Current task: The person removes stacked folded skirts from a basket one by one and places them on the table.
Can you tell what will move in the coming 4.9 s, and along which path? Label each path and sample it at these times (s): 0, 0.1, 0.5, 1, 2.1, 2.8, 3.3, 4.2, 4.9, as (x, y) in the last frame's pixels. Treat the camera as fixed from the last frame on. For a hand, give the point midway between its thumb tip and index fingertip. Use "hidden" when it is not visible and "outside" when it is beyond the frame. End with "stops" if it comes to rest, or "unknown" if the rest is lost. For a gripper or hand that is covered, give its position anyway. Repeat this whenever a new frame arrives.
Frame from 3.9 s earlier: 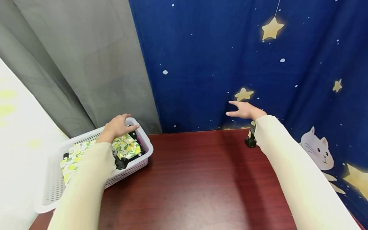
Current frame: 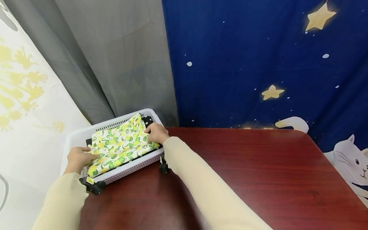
lemon-print folded skirt: hidden (121, 145) (121, 145) (122, 145) (127, 141) (143, 138) (153, 136) (171, 132) (193, 133)

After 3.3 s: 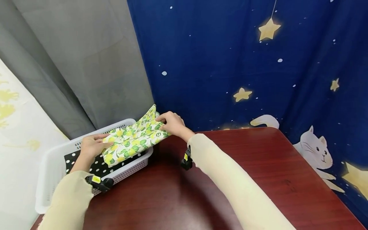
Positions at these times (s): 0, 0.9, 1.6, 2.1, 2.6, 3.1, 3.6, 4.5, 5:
lemon-print folded skirt: (135, 140) (152, 135) (173, 135) (186, 141) (194, 144) (197, 148) (198, 149) (199, 149) (194, 148)
left hand: (107, 140) (123, 134) (144, 132) (158, 136) (166, 138) (169, 144) (169, 146) (169, 143) (171, 136)
right hand: (153, 124) (169, 120) (188, 122) (202, 130) (209, 138) (213, 145) (214, 150) (218, 145) (213, 134)

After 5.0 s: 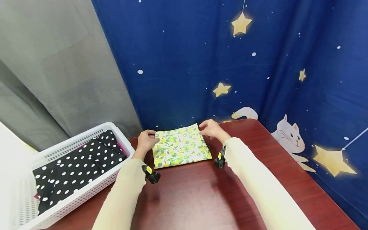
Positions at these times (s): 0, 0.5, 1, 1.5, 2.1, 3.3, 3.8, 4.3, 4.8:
black polka-dot folded skirt: (78, 169) (78, 169) (78, 169) (78, 169) (78, 169) (78, 169) (74, 162) stops
left hand: (154, 136) (143, 128) (123, 129) (104, 134) (84, 145) (41, 182) unknown
right hand: (196, 131) (180, 125) (163, 125) (147, 128) (129, 132) (108, 148) (111, 151) stops

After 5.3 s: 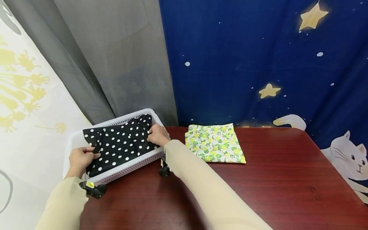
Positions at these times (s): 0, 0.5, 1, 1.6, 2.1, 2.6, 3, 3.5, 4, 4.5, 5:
black polka-dot folded skirt: (120, 142) (119, 139) (123, 134) (136, 129) (155, 123) (178, 125) (199, 130) (217, 144) (221, 156) (223, 170) (221, 176)
left hand: (92, 154) (89, 149) (95, 142) (104, 136) (122, 130) (144, 131) (162, 136) (180, 147) (187, 158) (191, 171) (190, 176)
right hand: (147, 137) (144, 133) (149, 126) (164, 122) (184, 120) (211, 123) (232, 132) (250, 148) (250, 161) (251, 175) (249, 179)

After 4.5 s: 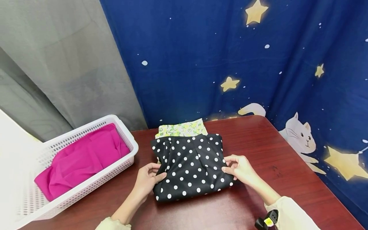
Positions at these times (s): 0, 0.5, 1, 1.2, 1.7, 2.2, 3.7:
black polka-dot folded skirt: (191, 166) (191, 172) stops
left hand: (161, 172) (162, 178) (161, 182) (161, 183) (157, 185) (148, 178) (103, 163)
right hand: (219, 166) (218, 170) (218, 173) (219, 174) (220, 172) (219, 162) (172, 145)

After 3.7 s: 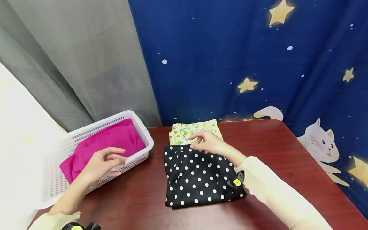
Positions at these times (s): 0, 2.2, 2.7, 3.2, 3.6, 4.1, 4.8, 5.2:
right hand: (186, 143) (123, 133) (122, 140) (125, 141) (126, 142) (129, 142) (125, 139) (124, 138)

